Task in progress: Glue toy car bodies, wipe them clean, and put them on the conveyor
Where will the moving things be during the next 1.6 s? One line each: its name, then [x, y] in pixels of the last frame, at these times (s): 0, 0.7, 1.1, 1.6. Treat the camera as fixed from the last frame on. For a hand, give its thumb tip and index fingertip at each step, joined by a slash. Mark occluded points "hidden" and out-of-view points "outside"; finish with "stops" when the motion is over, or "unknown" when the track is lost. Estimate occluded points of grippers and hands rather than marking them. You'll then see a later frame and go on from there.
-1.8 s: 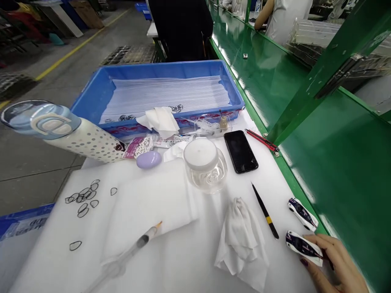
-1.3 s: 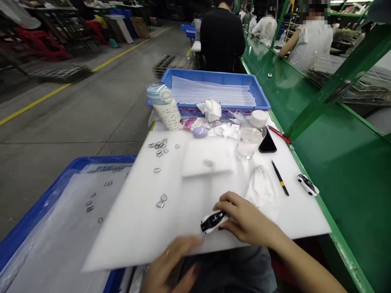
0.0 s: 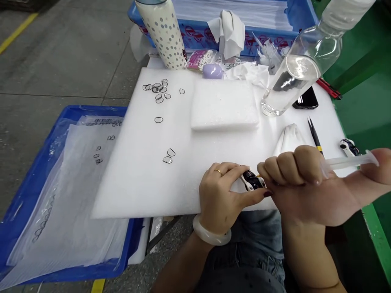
clear glue syringe: [318, 167] [312, 173] [314, 180] hidden

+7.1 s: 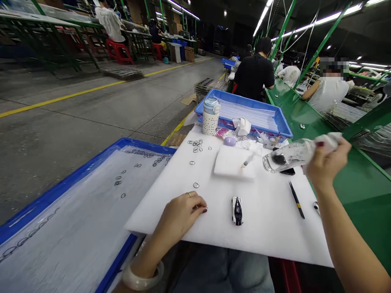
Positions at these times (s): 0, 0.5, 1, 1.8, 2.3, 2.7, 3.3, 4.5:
black and white toy car: [237, 211] [237, 211] [237, 211] [237, 211] [237, 210] [236, 211] [236, 211] [237, 221]
white wiping cloth: [327, 145] [303, 179] [273, 221] [246, 219] [255, 213] [251, 212] [250, 212] [253, 218]
clear bottle with white cap: [296, 154] [279, 157] stops
left hand: [200, 207]/[204, 209] [202, 207]/[205, 209] [239, 214]/[239, 213] [239, 217]/[236, 215] [239, 215]/[242, 211] [236, 215]/[239, 206] [233, 213]/[238, 205] [227, 216]/[240, 210]

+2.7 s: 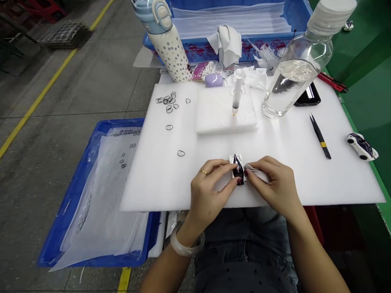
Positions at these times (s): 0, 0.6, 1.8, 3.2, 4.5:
black and white toy car: [238, 169] [238, 169] [240, 179] [228, 176] [244, 177]
clear glue syringe: [237, 93] [237, 93] [237, 93] [237, 93] [283, 167]
white wiping cloth: [254, 170] [253, 170] [254, 180] [278, 143] [278, 143]
left hand: [236, 175]/[237, 165] [233, 173]/[237, 164] [226, 178]/[241, 168] [238, 186]/[230, 148] [245, 184]/[245, 173]
right hand: [249, 170]/[245, 169] [246, 171]/[245, 169] [258, 187]/[252, 177] [246, 171]/[228, 163] [378, 126]/[286, 182]

